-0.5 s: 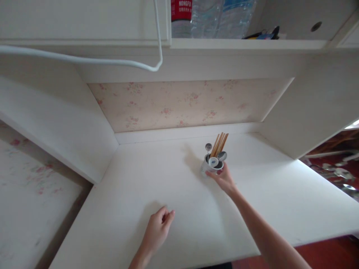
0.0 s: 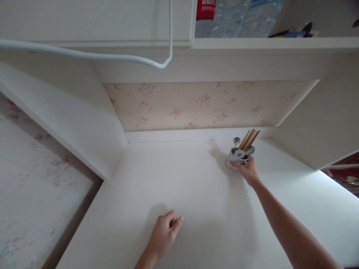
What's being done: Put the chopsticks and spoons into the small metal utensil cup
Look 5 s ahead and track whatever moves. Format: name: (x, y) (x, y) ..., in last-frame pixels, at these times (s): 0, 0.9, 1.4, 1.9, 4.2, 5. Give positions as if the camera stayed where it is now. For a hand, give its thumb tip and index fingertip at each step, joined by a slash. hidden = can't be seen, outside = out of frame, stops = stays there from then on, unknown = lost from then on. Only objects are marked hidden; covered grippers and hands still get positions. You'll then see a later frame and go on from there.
small metal utensil cup: (229, 167) (237, 159) (239, 160) (239, 160) hidden (174, 224)
bunch of chopsticks and spoons: (237, 150) (247, 144) (248, 144) (248, 144) hidden (159, 189)
left hand: (182, 217)/(173, 229) (182, 214)/(174, 226) (184, 203)/(176, 213) (186, 195)/(180, 206) (175, 191)/(171, 201) (159, 174)/(164, 169)

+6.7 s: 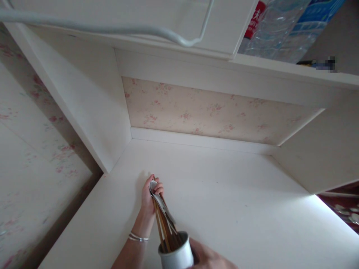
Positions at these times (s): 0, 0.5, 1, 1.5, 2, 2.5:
small metal utensil cup: (177, 253) (204, 245) (199, 210) stops
bunch of chopsticks and spoons: (163, 214) (157, 215) (139, 189) (136, 162) (144, 157) (152, 157)
left hand: (154, 177)/(154, 179) (147, 175)/(146, 178) (154, 152)/(149, 149) (166, 151)/(164, 149) (171, 151)/(170, 148) (159, 159)/(155, 155)
right hand: outside/(173, 248) (216, 264)/(196, 231) (197, 219)/(198, 202) stops

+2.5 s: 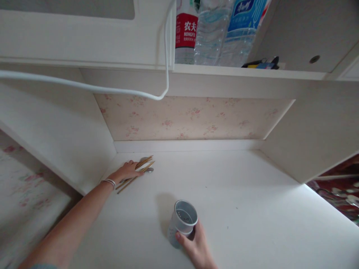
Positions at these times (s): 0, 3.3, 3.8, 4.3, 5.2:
small metal utensil cup: (182, 223) (175, 187) (161, 156) stops
left hand: (144, 172)/(140, 167) (118, 232)/(119, 232) (120, 232)/(119, 224) (121, 233)/(124, 231) (175, 212)/(167, 227)
right hand: (178, 234)/(181, 213) (171, 192)/(178, 180) (158, 159)/(165, 151) (159, 158)/(167, 151) (174, 217)/(178, 235)

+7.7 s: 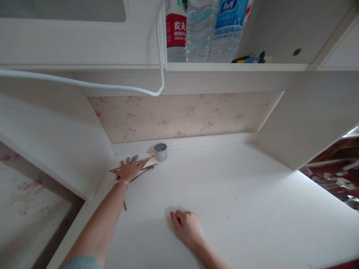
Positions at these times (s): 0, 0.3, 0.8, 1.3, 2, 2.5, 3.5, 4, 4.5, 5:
bunch of chopsticks and spoons: (136, 170) (139, 171) (140, 200) (142, 206) (143, 203) (142, 202) (139, 205) stops
left hand: (144, 162)/(138, 159) (146, 166)/(142, 164) (147, 197)/(143, 188) (150, 200)/(148, 192) (143, 193)/(148, 195) (145, 196)/(151, 190) (128, 205)/(128, 201) (130, 223)/(130, 215) (131, 224)/(130, 219) (131, 233)/(134, 230)
right hand: (173, 212)/(175, 225) (173, 211)/(176, 224) (173, 214)/(176, 227) (173, 218)/(175, 227) (173, 219)/(176, 228) (173, 219)/(176, 228) (172, 218)/(176, 229) (172, 218)/(175, 229) (171, 192)/(172, 202) (161, 158)/(162, 151)

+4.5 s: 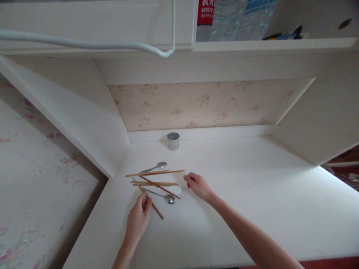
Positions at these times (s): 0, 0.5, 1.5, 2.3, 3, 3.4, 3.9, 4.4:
small metal utensil cup: (173, 141) (173, 141) (199, 176) stops
wooden chopstick: (160, 188) (160, 188) (160, 188) (162, 187) (162, 174) (192, 145) (198, 160) (199, 160)
left hand: (150, 199)/(148, 196) (151, 206)/(152, 204) (157, 207)/(159, 206) (153, 188)/(160, 185) (168, 175)/(171, 172) (196, 149)/(194, 144) (200, 161)/(200, 162) (200, 159)/(201, 161)
right hand: (185, 176)/(186, 184) (174, 145)/(175, 139) (206, 183)/(203, 180) (215, 196)/(215, 191) (214, 195)/(212, 190) (215, 195)/(213, 190) (214, 195)/(212, 192) (214, 195)/(212, 192)

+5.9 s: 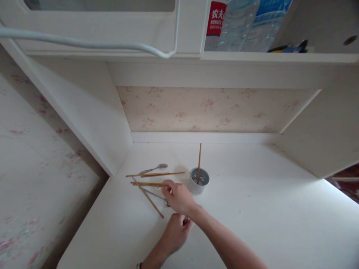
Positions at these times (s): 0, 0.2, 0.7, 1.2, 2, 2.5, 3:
wooden chopstick: (148, 175) (148, 175) (147, 176) (150, 188) (212, 156) (203, 163) (202, 164)
right hand: (164, 188)/(162, 185) (153, 178)/(154, 177) (152, 177)/(154, 172) (162, 169)/(161, 167) (213, 150)/(212, 150) (203, 160)/(201, 160) (202, 161)/(199, 162)

